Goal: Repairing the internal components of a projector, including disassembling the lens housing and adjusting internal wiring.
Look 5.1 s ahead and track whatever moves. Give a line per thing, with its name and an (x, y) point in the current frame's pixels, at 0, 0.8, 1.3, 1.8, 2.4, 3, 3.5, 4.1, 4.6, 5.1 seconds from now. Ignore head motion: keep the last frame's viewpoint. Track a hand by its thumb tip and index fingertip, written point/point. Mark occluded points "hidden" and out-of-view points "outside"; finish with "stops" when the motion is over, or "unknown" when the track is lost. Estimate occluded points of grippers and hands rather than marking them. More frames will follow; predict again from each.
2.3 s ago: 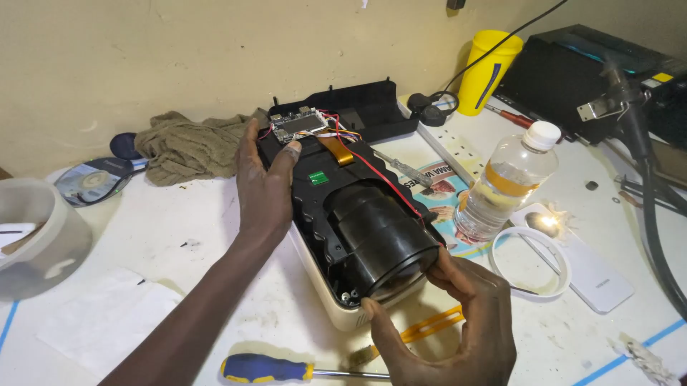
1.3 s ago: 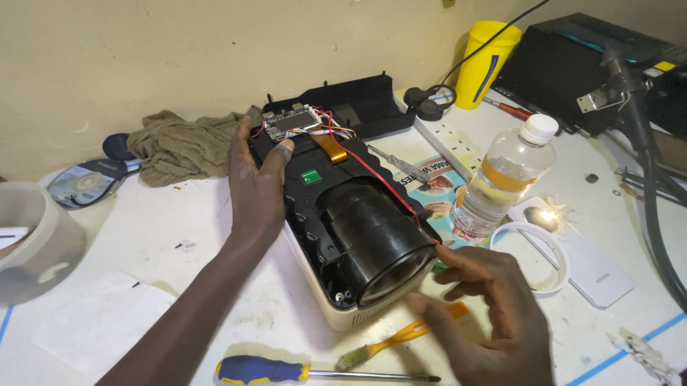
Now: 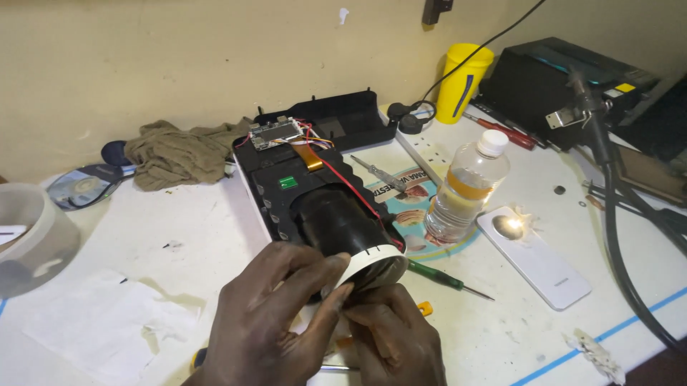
left hand: (345, 284)/(343, 258) (350, 288)/(345, 263) (348, 284)/(344, 259) (346, 290)/(329, 297) (340, 284)/(340, 251) (335, 309)/(340, 252) (332, 302)/(340, 248) (330, 299)/(343, 248) (339, 309)/(338, 281) (347, 292)/(354, 257)
right hand: (352, 318)/(345, 314) (393, 280)/(399, 270) (391, 285)/(399, 282) (398, 277)/(403, 270) (405, 269)/(402, 244) (383, 291)/(397, 244) (383, 283)/(398, 245) (400, 267)/(399, 245) (402, 261)/(404, 258) (395, 265)/(404, 268)

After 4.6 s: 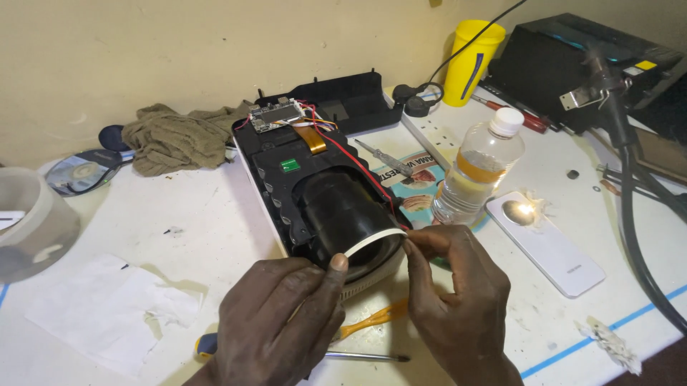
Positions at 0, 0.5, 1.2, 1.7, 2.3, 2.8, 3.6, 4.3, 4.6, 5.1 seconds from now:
opened black and white projector: (317, 195) (317, 195) (317, 195) (317, 195) (317, 195) (317, 195) (318, 189) (299, 197) (279, 199) (277, 199)
white plastic lens ring: (371, 257) (374, 250) (367, 251) (374, 247) (376, 250) (374, 252) (379, 252) (294, 284) (238, 289) (239, 288)
left hand: (343, 291)/(341, 262) (350, 273)/(358, 237) (350, 283)/(345, 254) (338, 263)/(341, 247) (345, 271)/(347, 255) (338, 261)/(358, 235) (340, 279)/(363, 235) (265, 294)/(259, 242) (206, 282)/(193, 240) (274, 310)/(207, 243)
right hand: (408, 243)/(410, 239) (401, 248)/(410, 251) (401, 229)/(402, 224) (400, 235)/(407, 239) (410, 243)/(417, 237) (409, 242)/(407, 226) (403, 258)/(411, 232) (350, 287)/(360, 271) (314, 311)/(310, 299) (300, 308)/(290, 293)

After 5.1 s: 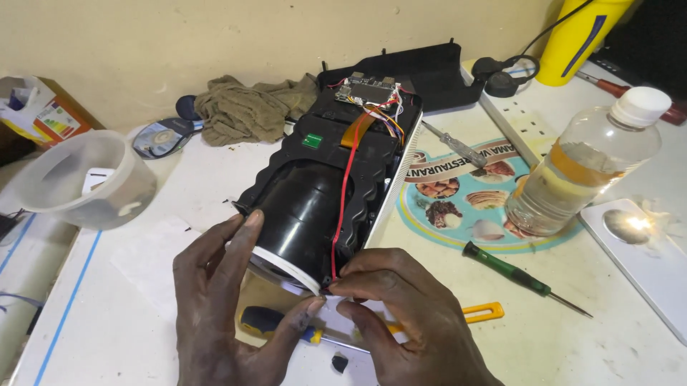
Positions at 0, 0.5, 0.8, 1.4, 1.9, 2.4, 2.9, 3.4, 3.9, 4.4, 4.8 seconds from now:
opened black and white projector: (330, 180) (320, 181) (309, 189) (296, 190) (301, 186) (309, 182) (301, 185) (307, 183) (310, 181) (318, 178) (343, 179)
white plastic lens ring: (281, 271) (270, 269) (264, 275) (259, 273) (264, 271) (271, 270) (266, 276) (283, 272) (283, 272) (309, 276) (376, 267)
left hand: (315, 298)/(253, 221) (247, 273)/(219, 244) (218, 257)/(211, 251) (211, 260)/(210, 253) (213, 262)/(213, 242) (230, 269)/(235, 215) (214, 262)/(234, 220) (237, 275)/(241, 217) (250, 279)/(243, 219) (275, 288)/(258, 233) (312, 292)/(319, 262)
right hand: (342, 302)/(332, 286) (343, 319)/(334, 284) (315, 303)/(324, 279) (295, 275)/(307, 286) (301, 294)/(310, 269) (298, 291)/(314, 266) (306, 276)/(319, 271) (325, 298)/(335, 265) (329, 297)/(334, 265) (364, 293)/(371, 257) (430, 267)/(447, 247)

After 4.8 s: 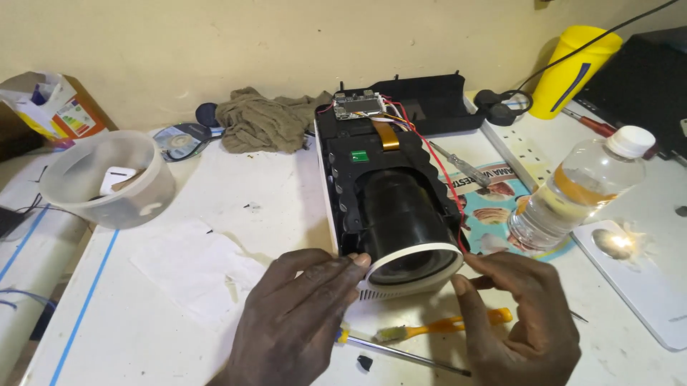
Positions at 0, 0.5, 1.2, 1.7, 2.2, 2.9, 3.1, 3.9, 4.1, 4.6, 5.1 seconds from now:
opened black and white projector: (386, 188) (390, 193) (395, 190) (397, 189) (397, 189) (400, 190) (399, 189) (372, 182) (367, 180) (366, 173) (377, 184)
white plastic lens ring: (413, 268) (426, 271) (437, 272) (434, 265) (432, 272) (432, 273) (449, 269) (474, 235) (473, 229) (513, 245) (496, 278)
left hand: (354, 290)/(364, 262) (372, 289)/(389, 265) (407, 261)/(392, 267) (401, 262)/(385, 266) (390, 276)/(377, 273) (387, 292)/(382, 275) (400, 301)/(406, 278) (410, 173)/(426, 156) (452, 174)/(459, 172) (442, 173)/(457, 164) (381, 140)/(411, 137)
right hand: (459, 270)/(475, 252) (473, 263)/(477, 251) (473, 262)/(476, 256) (472, 251)/(471, 254) (471, 256)/(474, 259) (425, 303)/(479, 244) (433, 307)/(495, 236) (459, 254)/(496, 198) (453, 258)/(494, 192) (495, 267)/(546, 214) (457, 296)/(504, 237)

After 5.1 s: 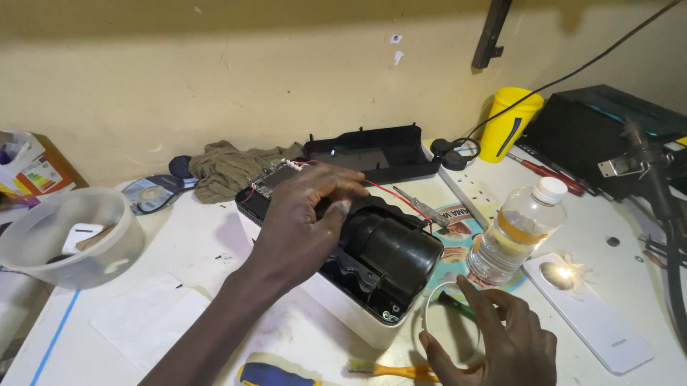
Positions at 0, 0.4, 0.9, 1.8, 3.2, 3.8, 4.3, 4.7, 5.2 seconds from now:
white plastic lens ring: (455, 323) (500, 341) stops
small green screwdriver: (464, 308) (464, 308) (464, 308) (464, 308) (563, 343) (557, 290) (534, 271) (532, 240) (518, 217)
left hand: (340, 203)/(366, 200) (330, 224)/(355, 224) (345, 230)/(361, 226) (361, 244)/(358, 229) (414, 315)/(444, 243) (415, 316)/(442, 238) (416, 315)/(439, 237) (418, 324)/(439, 237) (416, 321)/(441, 235)
right hand: (423, 342)/(461, 282) (431, 318)/(458, 277) (410, 309)/(448, 249) (470, 292)/(474, 259) (590, 356)/(557, 347) (492, 273)/(505, 266) (483, 263)/(498, 255) (479, 250)/(493, 234) (470, 239)/(478, 224)

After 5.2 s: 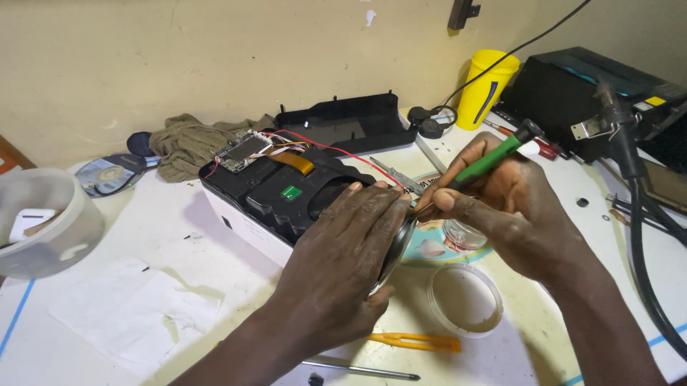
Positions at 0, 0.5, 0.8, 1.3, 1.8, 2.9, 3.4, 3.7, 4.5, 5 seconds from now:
white plastic lens ring: (465, 300) (465, 300) (465, 300) (465, 300) (465, 300) (462, 279) (420, 291) (435, 278) (408, 260) (399, 257)
small green screwdriver: (478, 169) (436, 348) (427, 351) (390, 322) (412, 356) (424, 322) stops
left hand: (386, 288)/(408, 199) (370, 310)/(420, 216) (370, 298)/(424, 221) (370, 297)/(419, 216) (379, 298)/(422, 215) (375, 256)/(400, 202) (393, 275)/(415, 236) (408, 303)/(395, 277) (365, 242)/(384, 201) (361, 248)/(382, 205)
right hand: (438, 201)/(446, 186) (414, 330)/(413, 324) (400, 332)/(405, 326) (386, 337)/(391, 327) (396, 340)/(401, 339) (446, 298)/(462, 246) (433, 332)/(426, 240) (489, 292)/(463, 241) (403, 275)/(422, 211) (374, 292)/(426, 209)

